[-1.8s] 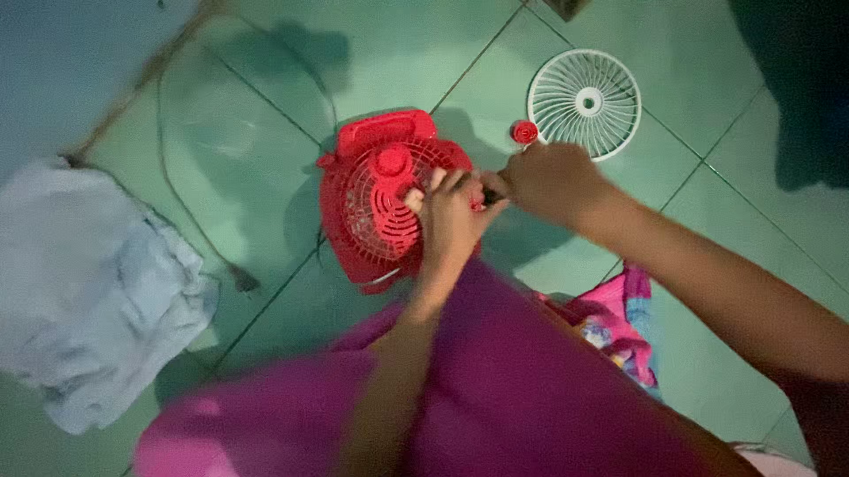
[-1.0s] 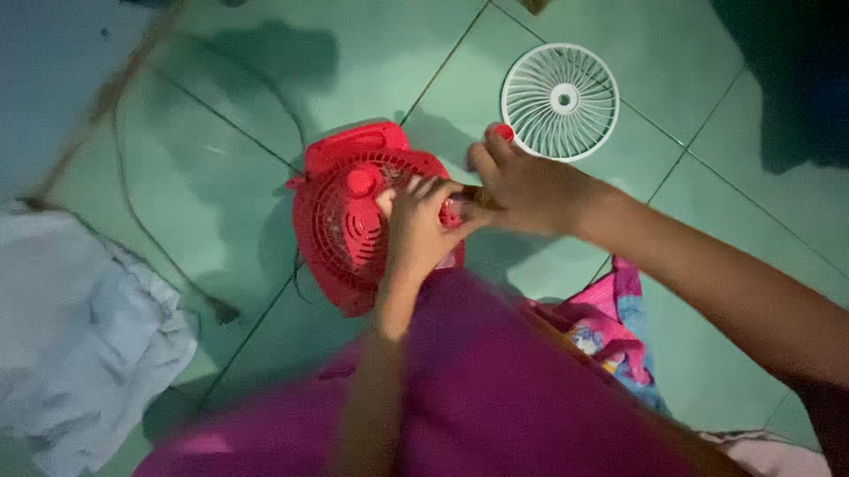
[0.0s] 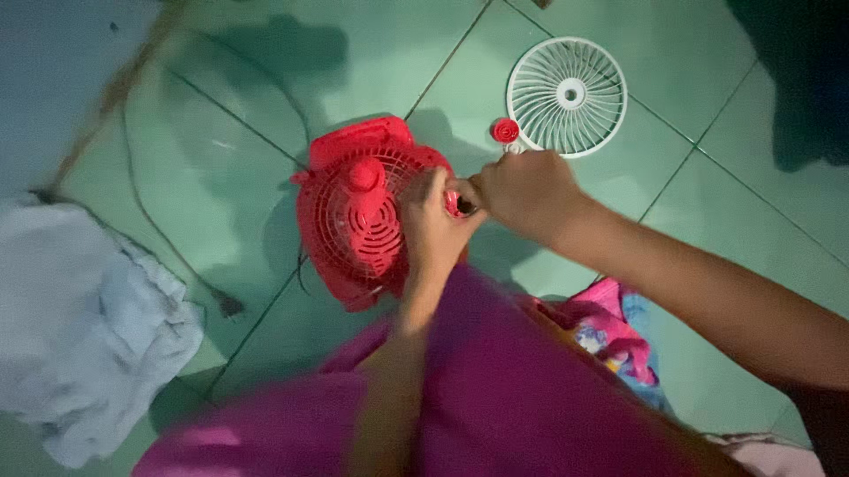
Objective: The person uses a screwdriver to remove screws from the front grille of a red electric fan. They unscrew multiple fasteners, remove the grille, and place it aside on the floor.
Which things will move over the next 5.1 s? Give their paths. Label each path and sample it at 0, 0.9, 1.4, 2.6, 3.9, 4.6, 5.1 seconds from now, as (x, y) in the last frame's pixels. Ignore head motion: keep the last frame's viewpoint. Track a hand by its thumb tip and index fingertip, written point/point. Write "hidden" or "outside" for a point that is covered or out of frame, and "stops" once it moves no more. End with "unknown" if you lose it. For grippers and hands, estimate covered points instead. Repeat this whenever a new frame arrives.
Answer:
screwdriver with black and orange handle: (466, 203) (468, 185) (458, 169) (453, 181) (453, 200) (450, 190) (465, 201)
left hand: (487, 205)/(452, 185) (465, 200)/(449, 183) (473, 204)/(462, 152) (467, 216)/(450, 200) (470, 205)/(435, 198) (469, 222)/(451, 189) (486, 215)/(456, 176)
right hand: (471, 201)/(505, 198) (468, 206)/(474, 153) (479, 197)/(450, 172) (481, 205)/(451, 191) (440, 183)/(478, 161) (493, 211)/(448, 207) (473, 205)/(484, 189)

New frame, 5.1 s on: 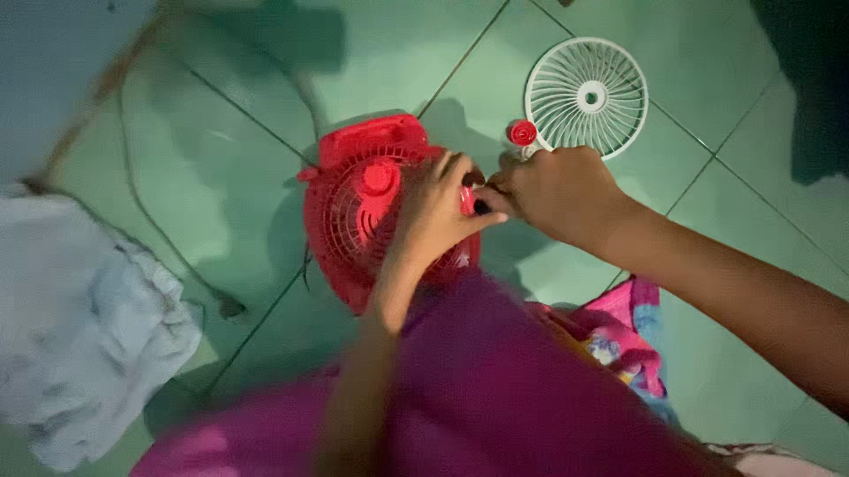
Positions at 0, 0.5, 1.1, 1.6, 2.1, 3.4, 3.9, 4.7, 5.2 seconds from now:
screwdriver with black and orange handle: (482, 203) (496, 205) (572, 210) (517, 216) (509, 219) (494, 204) (474, 205) (471, 213) (482, 213)
left hand: (503, 218)/(473, 176) (459, 185)/(442, 168) (406, 165)/(386, 152) (406, 170)/(388, 156) (468, 215)/(474, 168) (491, 223)/(468, 199) (495, 205)/(462, 192) (490, 218)/(457, 204) (491, 230)/(477, 189)
right hand: (491, 207)/(502, 191) (499, 229)/(522, 193) (583, 200)/(582, 204) (512, 229)/(534, 204) (511, 246)/(496, 218) (507, 217)/(487, 215) (469, 195)/(509, 188) (461, 209)/(504, 189) (490, 235)/(472, 208)

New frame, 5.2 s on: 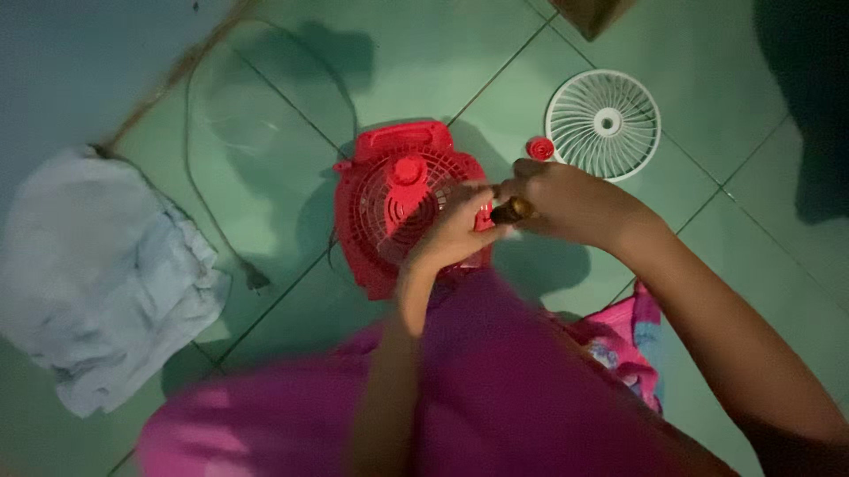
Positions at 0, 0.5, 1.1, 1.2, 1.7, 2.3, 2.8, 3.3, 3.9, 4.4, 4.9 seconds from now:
left hand: (511, 231)/(501, 194) (507, 243)/(484, 230) (506, 226)/(488, 194) (507, 227)/(485, 196) (505, 225)/(492, 193) (516, 218)/(484, 203) (508, 229)/(494, 195) (522, 218)/(495, 186) (509, 224)/(493, 204) (521, 225)/(503, 187) (521, 225)/(501, 204)
right hand: (514, 229)/(499, 204) (519, 242)/(495, 236) (490, 196)/(526, 193) (490, 207)/(517, 195) (506, 218)/(510, 181) (496, 204)/(532, 196) (516, 225)/(489, 192) (502, 201)/(531, 180) (516, 227)/(506, 204) (523, 216)/(512, 211) (515, 230)/(522, 190)

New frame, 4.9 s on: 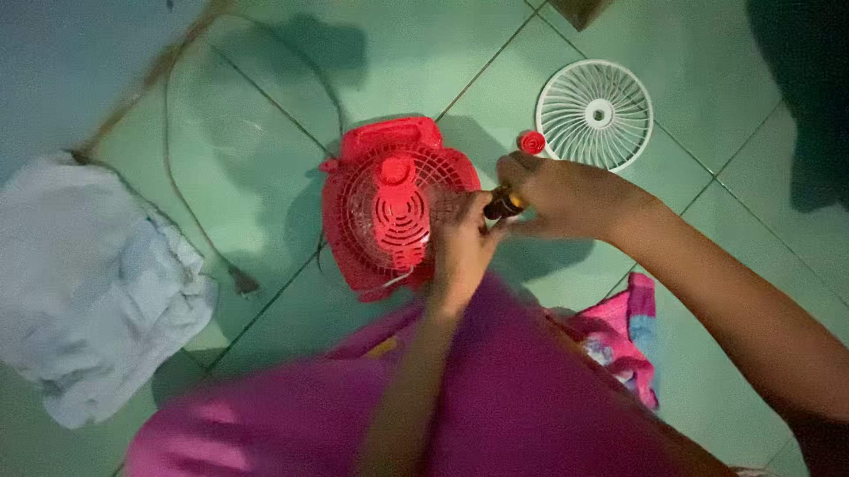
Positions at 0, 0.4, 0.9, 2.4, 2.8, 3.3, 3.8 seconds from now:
left hand: (511, 222)/(491, 200) (510, 212)/(487, 184) (504, 221)/(475, 208) (495, 218)/(480, 195) (494, 223)/(491, 181) (500, 223)/(485, 187) (501, 214)/(478, 184)
right hand: (504, 228)/(511, 186) (496, 211)/(532, 199) (521, 211)/(482, 197) (507, 208)/(504, 185) (497, 230)/(507, 167) (509, 211)/(503, 195) (486, 241)/(477, 181)

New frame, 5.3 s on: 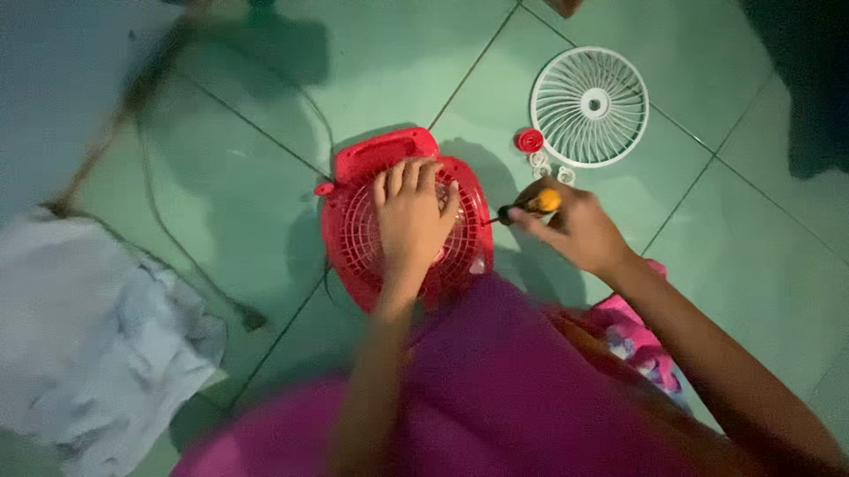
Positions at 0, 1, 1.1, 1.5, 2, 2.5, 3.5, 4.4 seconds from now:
screwdriver with black and orange handle: (524, 209) (512, 217) (524, 216) (519, 228) (500, 225) (485, 223) (485, 220) (472, 200)
left hand: (453, 184)/(436, 162) (456, 181)/(437, 161) (456, 183)/(438, 165) (456, 182)/(435, 164) (492, 247)/(488, 186) (496, 234)/(475, 212) (503, 228)/(477, 199) (509, 202)/(472, 190)
right hand: (518, 219)/(532, 201) (502, 240)/(510, 206) (514, 229)/(520, 208) (509, 244)/(511, 225) (496, 246)/(498, 204) (492, 215)/(524, 177) (483, 208)/(523, 199) (485, 212)/(519, 200)

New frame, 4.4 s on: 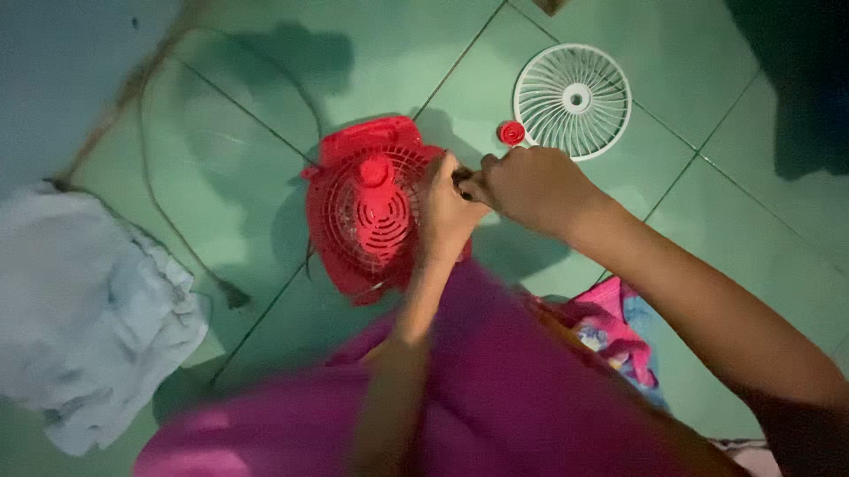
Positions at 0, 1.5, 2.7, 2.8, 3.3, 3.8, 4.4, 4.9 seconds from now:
screwdriver with black and orange handle: (464, 184) (483, 203) (472, 201) (472, 196) (482, 192) (479, 202) stops
left hand: (500, 188)/(465, 175) (505, 209)/(477, 185) (489, 205)/(468, 194) (491, 205)/(475, 189) (490, 209)/(472, 177) (498, 220)/(481, 189) (498, 208)/(479, 183) (497, 212)/(482, 193)
right hand: (477, 194)/(509, 184) (485, 189)/(527, 178) (471, 199)/(501, 179) (476, 208)/(502, 191) (499, 234)/(456, 185) (484, 211)/(490, 203) (496, 202)/(526, 180) (487, 210)/(486, 191)

